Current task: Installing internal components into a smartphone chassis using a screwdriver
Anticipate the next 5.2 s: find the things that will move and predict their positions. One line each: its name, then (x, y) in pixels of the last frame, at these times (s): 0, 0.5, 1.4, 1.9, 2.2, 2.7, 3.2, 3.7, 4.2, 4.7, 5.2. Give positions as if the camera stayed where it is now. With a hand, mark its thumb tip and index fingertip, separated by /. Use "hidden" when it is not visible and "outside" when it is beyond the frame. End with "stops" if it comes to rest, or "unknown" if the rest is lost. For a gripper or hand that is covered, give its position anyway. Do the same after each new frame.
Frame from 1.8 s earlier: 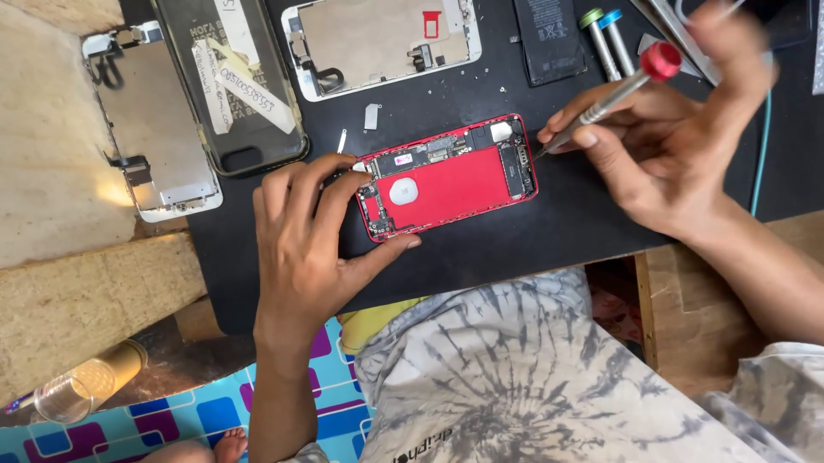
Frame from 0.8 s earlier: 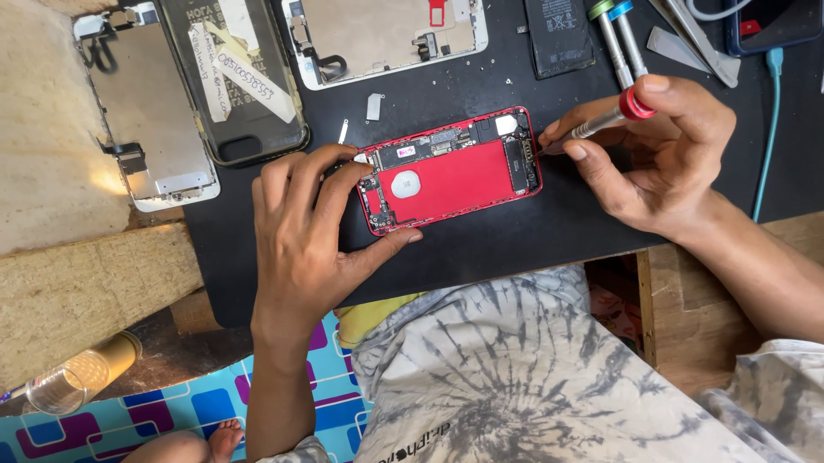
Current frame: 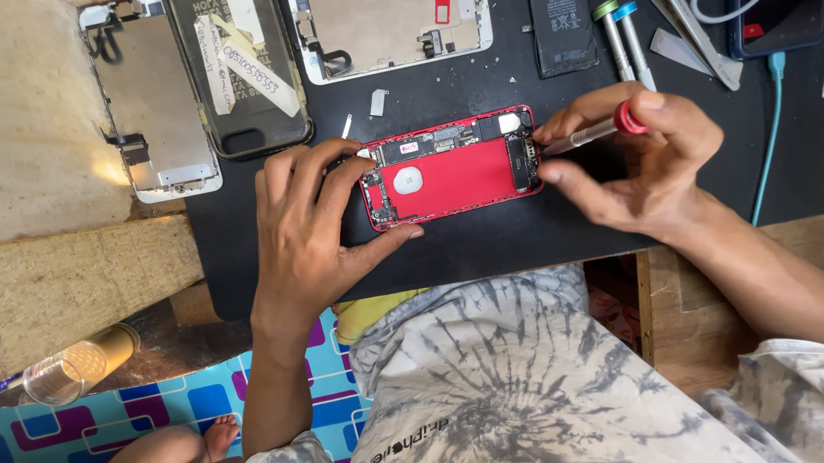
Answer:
red-capped precision screwdriver: (591, 132) (589, 128) (640, 70) (589, 74) (588, 91) (691, 10) (646, 69) stops
right hand: (559, 141)/(649, 96) (561, 146)/(653, 98) (591, 96)/(730, 16) (563, 85)/(650, 35) (576, 91)/(657, 59) (696, 42)/outside (607, 72)/(605, 60) (537, 80)/(533, 64) (558, 148)/(561, 133) (542, 143)/(549, 151) (555, 156)/(552, 148)

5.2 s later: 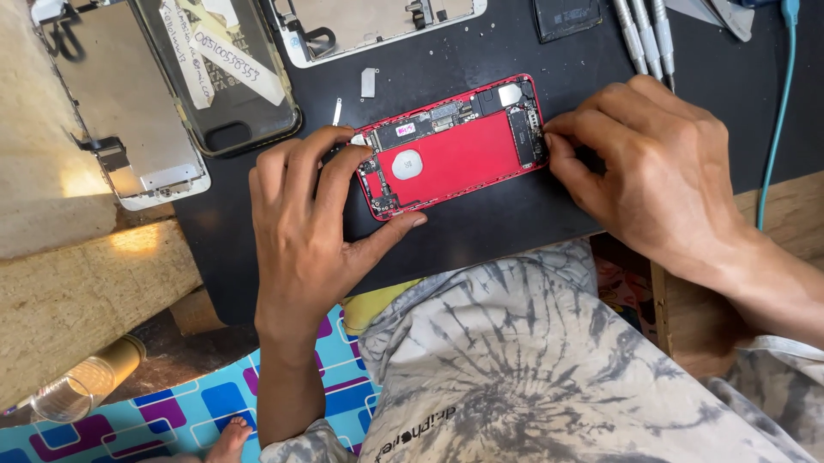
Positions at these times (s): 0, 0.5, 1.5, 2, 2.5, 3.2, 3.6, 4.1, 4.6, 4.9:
right hand: (562, 137)/(558, 129) (547, 133)/(553, 134) (555, 138)/(557, 129) (556, 150)/(551, 134) (551, 143)/(554, 137) (562, 139)/(556, 125) (583, 127)/(577, 117) (559, 156)/(549, 141) (571, 154)/(560, 140) (563, 161)/(547, 149)

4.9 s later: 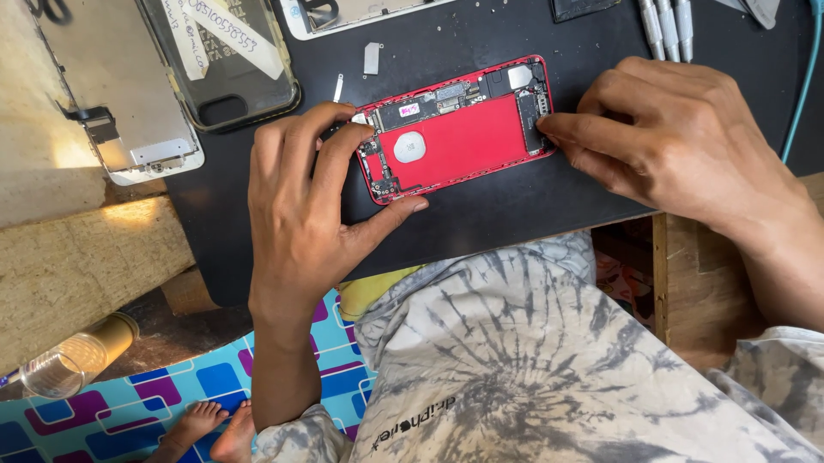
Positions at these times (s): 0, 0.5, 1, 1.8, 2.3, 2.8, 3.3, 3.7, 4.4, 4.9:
red-capped precision screwdriver: (684, 18) (684, 18) (684, 18) (684, 18) (684, 18) (684, 18) (693, 34) (719, 0) (655, 32) (644, 33)
left hand: (425, 191)/(370, 135) (425, 192)/(369, 137) (425, 193)/(372, 137) (427, 193)/(370, 136) (425, 194)/(371, 138) (426, 194)/(372, 139) (426, 190)/(373, 133) (457, 211)/(401, 155) (531, 163)/(523, 139) (529, 166)/(524, 134)
right hand: (571, 143)/(555, 130) (579, 139)/(567, 122) (568, 139)/(557, 130) (563, 121)/(566, 114) (560, 117)/(568, 106) (696, 8)/outside (685, 1)/outside outside/(719, 14) (614, 60)/(647, 30) (606, 62)/(636, 31)

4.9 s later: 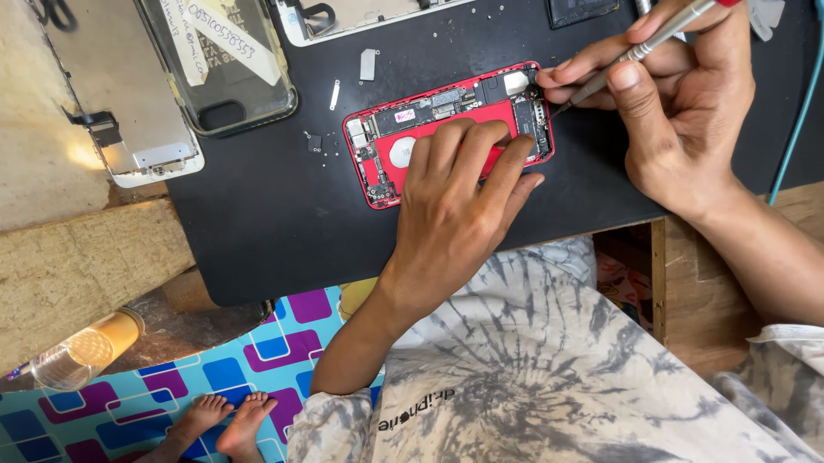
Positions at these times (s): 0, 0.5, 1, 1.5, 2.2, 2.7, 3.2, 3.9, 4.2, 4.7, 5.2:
right hand: (613, 68)/(645, 36) (616, 63)/(650, 35) (614, 71)/(647, 37) (624, 64)/(659, 33) (616, 63)/(656, 35) (617, 59)/(660, 29) (614, 62)/(655, 32) (610, 68)/(652, 39) (608, 67)/(651, 39) (607, 69)/(649, 40) (620, 63)/(662, 30)

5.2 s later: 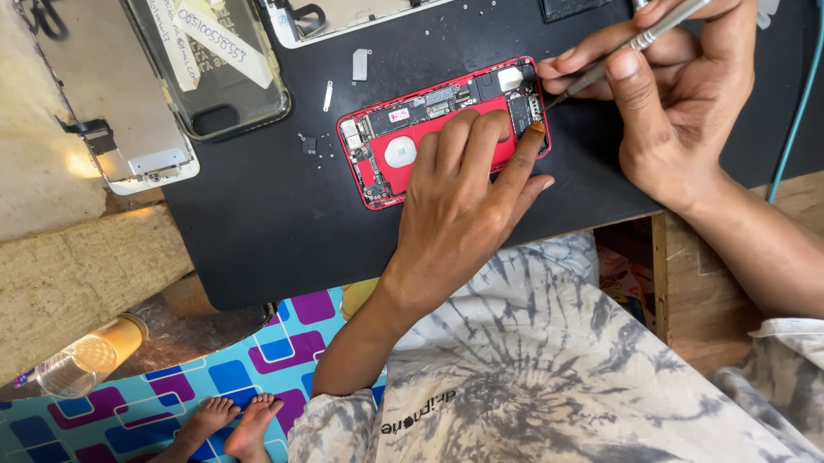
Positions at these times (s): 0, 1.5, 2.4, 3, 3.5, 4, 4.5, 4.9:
red-capped precision screwdriver: (644, 37) outside (685, 31) (655, 76) (652, 75) (637, 80) (612, 85) (607, 82)
right hand: (614, 57)/(656, 23) outside (644, 30)/outside (616, 78)/(762, 30) (615, 80)/(756, 29) (590, 93)/(741, 35) (568, 97)/(681, 39) (563, 97)/(667, 33)

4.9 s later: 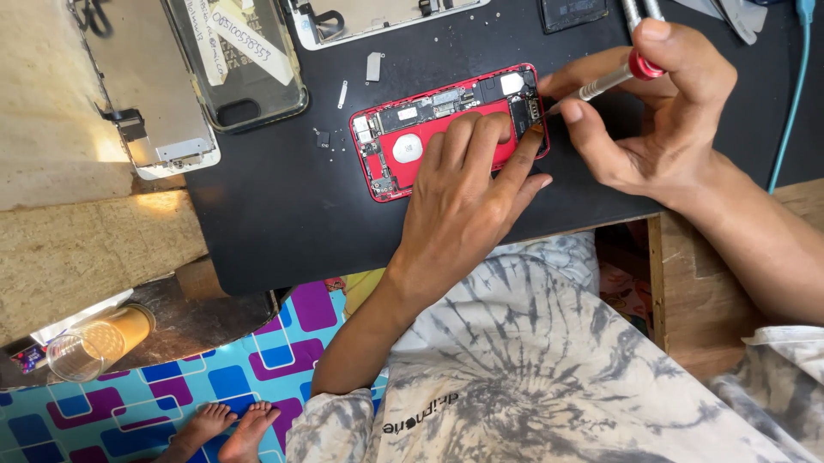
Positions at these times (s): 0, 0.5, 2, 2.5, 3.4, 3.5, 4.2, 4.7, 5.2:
red-capped precision screwdriver: (603, 85) (596, 88) (612, 76) (718, 26) outside stops
red smartphone chassis: (449, 132) (449, 131) (450, 139) (452, 153) (433, 141) (435, 131) (425, 142) (430, 145) (433, 147)
left hand: (542, 174)/(531, 133) (542, 173)/(533, 132) (545, 182)/(534, 139) (548, 198)/(541, 158) (402, 197)/(369, 165) (402, 192)/(370, 160) (392, 199)/(358, 165) (383, 215)/(338, 183) (378, 214)/(341, 196)
right hand: (563, 100)/(655, 39) (556, 91)/(646, 44) (572, 94)/(684, 23) outside (668, 1)/outside outside (644, 24)/outside (527, 168)/(510, 76) (532, 173)/(525, 90)

